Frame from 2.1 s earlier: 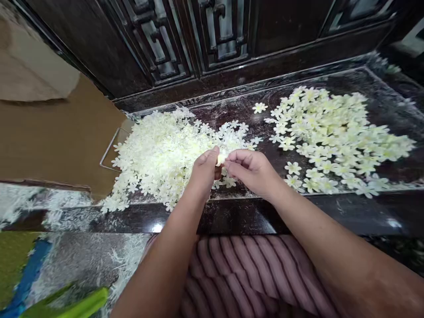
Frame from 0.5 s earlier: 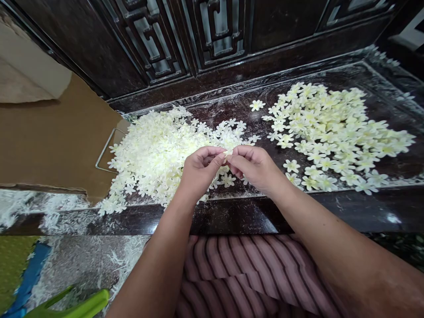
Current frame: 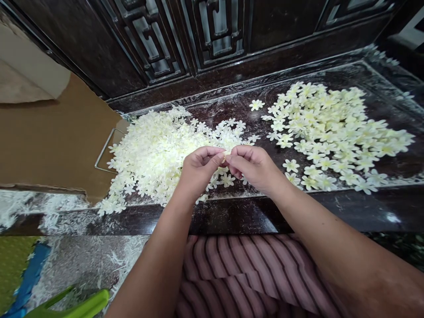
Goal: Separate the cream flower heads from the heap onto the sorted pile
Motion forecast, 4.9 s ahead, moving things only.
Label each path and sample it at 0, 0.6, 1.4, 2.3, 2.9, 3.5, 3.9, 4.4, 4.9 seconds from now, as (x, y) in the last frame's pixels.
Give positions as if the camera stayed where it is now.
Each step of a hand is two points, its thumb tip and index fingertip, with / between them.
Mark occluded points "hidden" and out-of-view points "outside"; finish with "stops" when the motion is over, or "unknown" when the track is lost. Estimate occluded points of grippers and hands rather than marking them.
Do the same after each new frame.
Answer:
left hand: (229, 154)/(225, 154) (229, 153)/(224, 155) (227, 153)/(223, 156) (226, 157)/(222, 161) (233, 160)/(221, 162) (230, 159)/(219, 163) (231, 158)/(220, 163) (233, 158)/(219, 163) (233, 163)/(222, 161)
right hand: (223, 157)/(234, 171) (224, 158)/(234, 171) (224, 159)/(234, 173) (222, 164)/(233, 172) (220, 171)/(228, 172) (218, 169)/(227, 173) (221, 170)/(228, 173) (222, 170)/(228, 173) (224, 166)/(231, 172)

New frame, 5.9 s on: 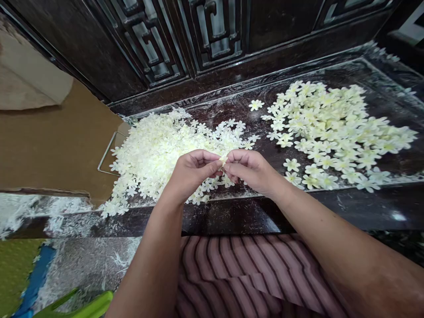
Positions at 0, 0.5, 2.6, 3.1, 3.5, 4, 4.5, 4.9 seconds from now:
cream flower head: (223, 160) (223, 162) hidden hidden hidden hidden hidden (246, 144)

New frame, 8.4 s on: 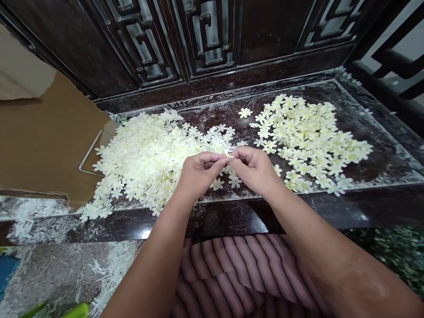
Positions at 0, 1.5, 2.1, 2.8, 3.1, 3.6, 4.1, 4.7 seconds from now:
left hand: (229, 161)/(227, 160) (225, 165)/(227, 165) (224, 166)/(228, 167) (223, 165)/(226, 168) (223, 164)/(223, 169) (225, 164)/(224, 167) (221, 157)/(221, 163) (227, 160)/(227, 162)
right hand: (230, 161)/(234, 169) (228, 165)/(232, 171) (228, 166)/(232, 172) (227, 166)/(231, 174) (226, 166)/(229, 173) (224, 165)/(231, 172) (229, 154)/(235, 162) (218, 157)/(228, 162)

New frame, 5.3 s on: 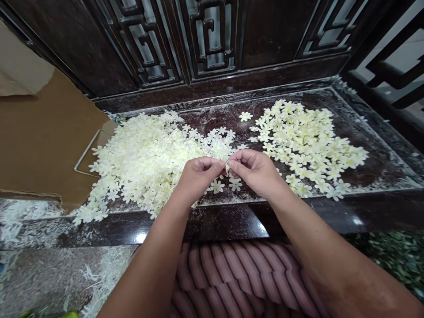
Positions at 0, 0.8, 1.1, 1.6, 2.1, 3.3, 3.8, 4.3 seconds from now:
cream flower head: (227, 165) (225, 169) (225, 170) (225, 168) (224, 168) (231, 158) (223, 163) hidden
left hand: (232, 164)/(227, 169) (230, 172)/(225, 173) (228, 172)/(225, 172) (230, 170)/(225, 169) (225, 170)/(223, 170) (194, 158)/(197, 159) (158, 145)/(160, 150) (189, 149)/(190, 147)
right hand: (225, 163)/(229, 166) (226, 170)/(225, 174) (225, 168)/(225, 173) (226, 166)/(224, 169) (225, 167)/(223, 170) (229, 156)/(236, 161) (224, 162)/(224, 162) (201, 159)/(214, 148)

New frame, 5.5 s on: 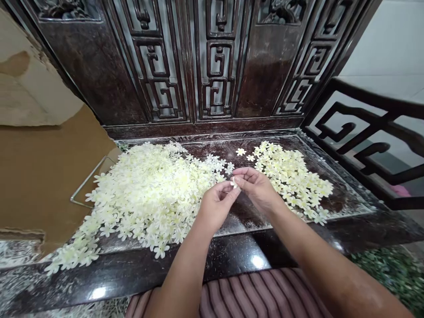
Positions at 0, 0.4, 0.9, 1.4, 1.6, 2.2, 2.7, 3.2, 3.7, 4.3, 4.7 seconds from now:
cream flower head: (234, 183) (229, 185) (227, 189) (225, 187) (224, 184) (230, 193) (228, 193) (225, 191) (233, 192) stops
left hand: (235, 189)/(235, 185) (224, 187)/(225, 189) (220, 191)/(224, 193) (226, 190)/(224, 192) (228, 189)/(223, 194) (242, 191)/(231, 198) (236, 194)/(231, 198) (226, 195)/(224, 196) (226, 196)/(229, 199) stops
right hand: (234, 178)/(235, 173) (228, 190)/(229, 192) (227, 190)/(231, 197) (229, 193)/(227, 199) (228, 196)/(226, 203) (234, 195)/(236, 199) (232, 195)/(233, 198) (231, 196)/(231, 203) (231, 195)/(238, 203) (237, 199)/(244, 204) (237, 197)/(241, 201)

